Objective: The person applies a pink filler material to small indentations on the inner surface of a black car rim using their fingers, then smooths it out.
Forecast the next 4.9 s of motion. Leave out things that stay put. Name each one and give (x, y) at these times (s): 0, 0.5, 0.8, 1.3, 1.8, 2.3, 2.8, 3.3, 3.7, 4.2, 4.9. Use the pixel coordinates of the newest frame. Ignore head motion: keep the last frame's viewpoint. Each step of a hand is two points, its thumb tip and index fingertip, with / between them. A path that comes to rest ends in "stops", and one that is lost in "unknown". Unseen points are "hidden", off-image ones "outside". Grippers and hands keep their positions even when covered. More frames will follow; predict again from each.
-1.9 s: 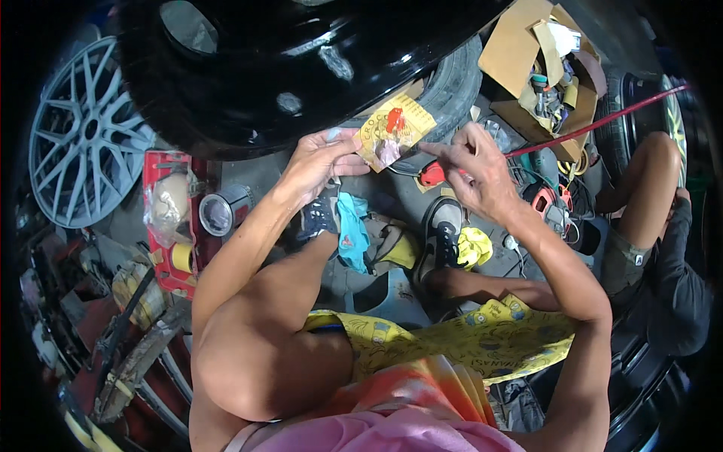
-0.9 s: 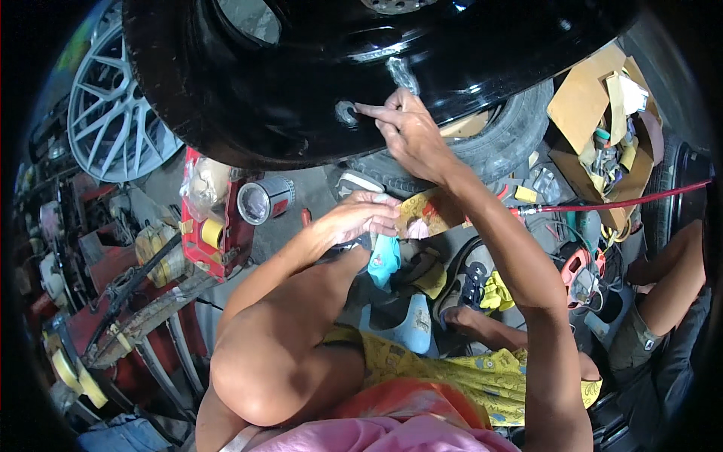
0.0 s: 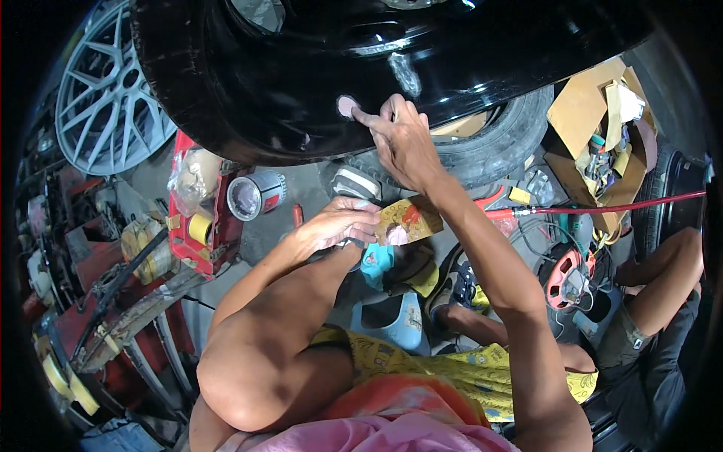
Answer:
yellow mixing card with pink filler: (408, 220) (406, 218) (406, 219) (403, 217) (394, 186) (382, 181) (387, 200) stops
left hand: (375, 213)/(379, 211) (373, 212)/(377, 210) (372, 213)/(376, 210) (368, 211)/(373, 209) (360, 196)/(362, 190) (354, 196)/(356, 192) (357, 206)/(359, 203) stops
right hand: (378, 133)/(358, 111) (381, 132)/(360, 110) (370, 118)/(348, 96) (375, 116)/(356, 97) (438, 202)/(406, 188) (428, 180)/(402, 164) (375, 135)/(355, 112) (372, 122)/(349, 104) (373, 129)/(349, 109) (370, 117)/(348, 98) (382, 118)/(361, 103)

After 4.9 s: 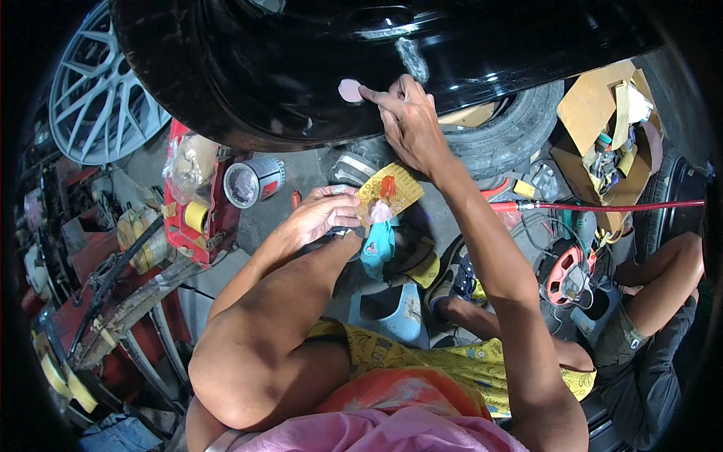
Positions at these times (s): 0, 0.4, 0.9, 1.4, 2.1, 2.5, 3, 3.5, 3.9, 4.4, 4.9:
yellow mixing card with pink filler: (387, 192) (388, 194) (388, 194) (385, 187) (376, 167) (382, 185) (380, 187) stops
left hand: (355, 196)/(356, 191) (356, 197)/(356, 192) (355, 197)/(356, 192) (351, 192)/(353, 188) (345, 185)/(347, 179) (350, 193)/(354, 189) (347, 193)/(350, 189) stops
right hand: (386, 106)/(365, 89) (382, 123)/(362, 103) (369, 105)/(348, 83) (392, 118)/(370, 102) (413, 212)/(387, 197) (386, 106)/(364, 89) (386, 104)/(363, 82) (390, 122)/(371, 98) (378, 117)/(354, 97) (372, 117)/(346, 94) (388, 119)/(370, 95)

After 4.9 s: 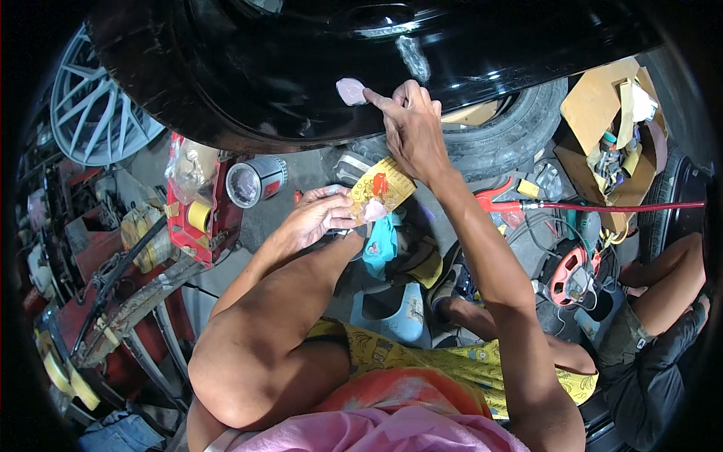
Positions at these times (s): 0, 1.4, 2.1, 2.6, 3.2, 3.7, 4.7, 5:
yellow mixing card with pink filler: (380, 190) (378, 191) (380, 191) (381, 191) (380, 188) (384, 173) (393, 187) (385, 190)
right hand: (389, 118)/(370, 94) (377, 126)/(356, 102) (383, 107)/(360, 84) (370, 101)/(347, 82) (387, 118)/(368, 97) (445, 198)/(419, 170) (417, 41)/(406, 29) (385, 55)/(373, 35)

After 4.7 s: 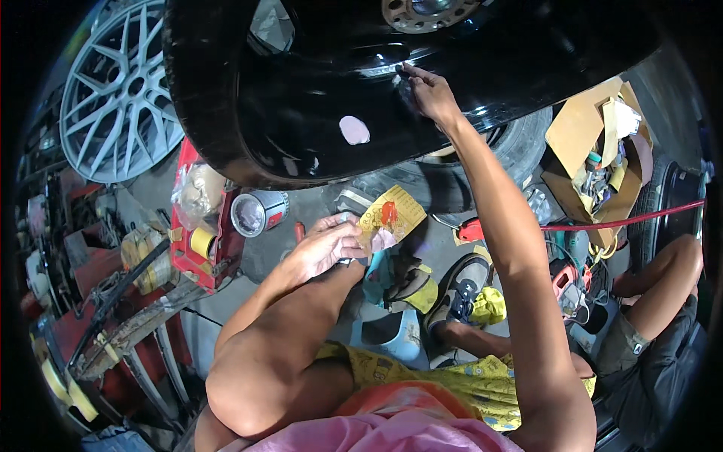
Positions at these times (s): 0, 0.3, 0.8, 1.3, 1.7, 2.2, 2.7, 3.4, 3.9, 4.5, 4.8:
yellow mixing card with pink filler: (389, 219) (381, 222) (381, 224) (381, 225) (380, 226) (383, 227) (382, 228) (386, 215) (391, 194) (388, 212) (384, 213)
left hand: (356, 226)/(354, 220) (350, 228)/(348, 224) (347, 230)/(348, 224) (347, 229)/(348, 226) (347, 229)/(347, 224) (350, 230)/(350, 225) (349, 229)/(349, 226) (350, 221)/(352, 217) (358, 206)/(360, 200) (353, 219)/(355, 214) (350, 220)/(352, 215)
right hand: (410, 78)/(400, 66) (380, 93)/(370, 73) (386, 97)/(375, 77) (391, 96)/(374, 73) (401, 99)/(387, 78) (400, 99)/(392, 79) (416, 95)/(402, 77) (445, 120)/(429, 104) (425, 240)/(394, 217) (411, 89)/(403, 68) (401, 94)/(392, 70)

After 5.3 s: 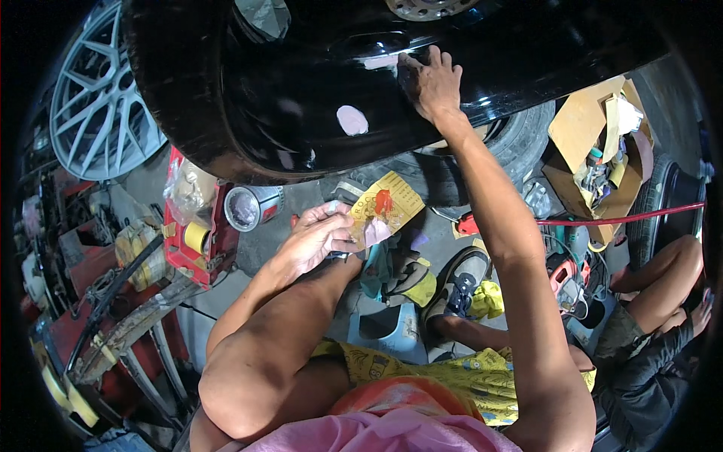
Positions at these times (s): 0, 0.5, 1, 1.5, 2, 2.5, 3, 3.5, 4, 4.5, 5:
right hand: (419, 79)/(403, 54) (419, 84)/(406, 58) (401, 89)/(394, 63) (422, 66)/(417, 57) (407, 70)/(402, 61) (386, 72)/(377, 65) (415, 65)/(409, 55) (423, 79)/(407, 53) (411, 75)/(397, 54) (404, 76)/(389, 55) (382, 76)/(374, 59)

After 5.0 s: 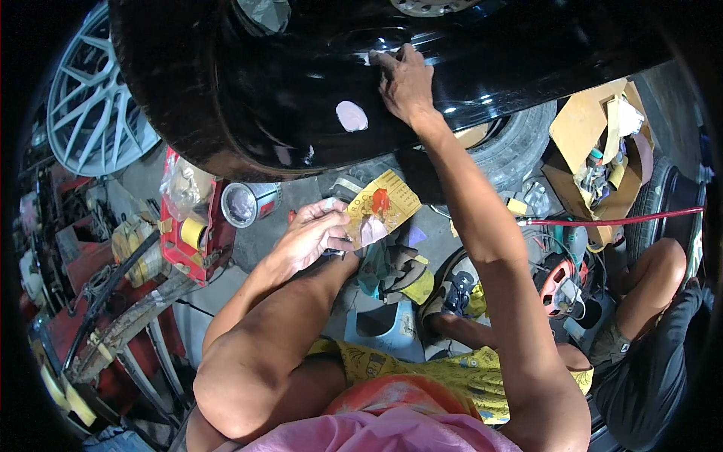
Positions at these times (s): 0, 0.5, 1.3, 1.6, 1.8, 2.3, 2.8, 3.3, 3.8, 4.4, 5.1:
yellow mixing card with pink filler: (381, 207) (385, 203) (375, 184) (383, 196) (380, 198) (378, 200) stops
left hand: (344, 211)/(345, 208) (346, 209)/(348, 204) (342, 197)/(345, 191) (349, 205)/(351, 200) (344, 206)/(346, 202) stops
right hand: (382, 72)/(375, 54) (418, 78)/(411, 59) (442, 205)/(413, 195) (408, 78)/(398, 58) (391, 77)/(379, 57) (399, 84)/(388, 56) (388, 78)/(378, 53) (388, 76)/(379, 54) (384, 76)/(376, 53) (369, 77)/(360, 53) (390, 78)/(380, 55)

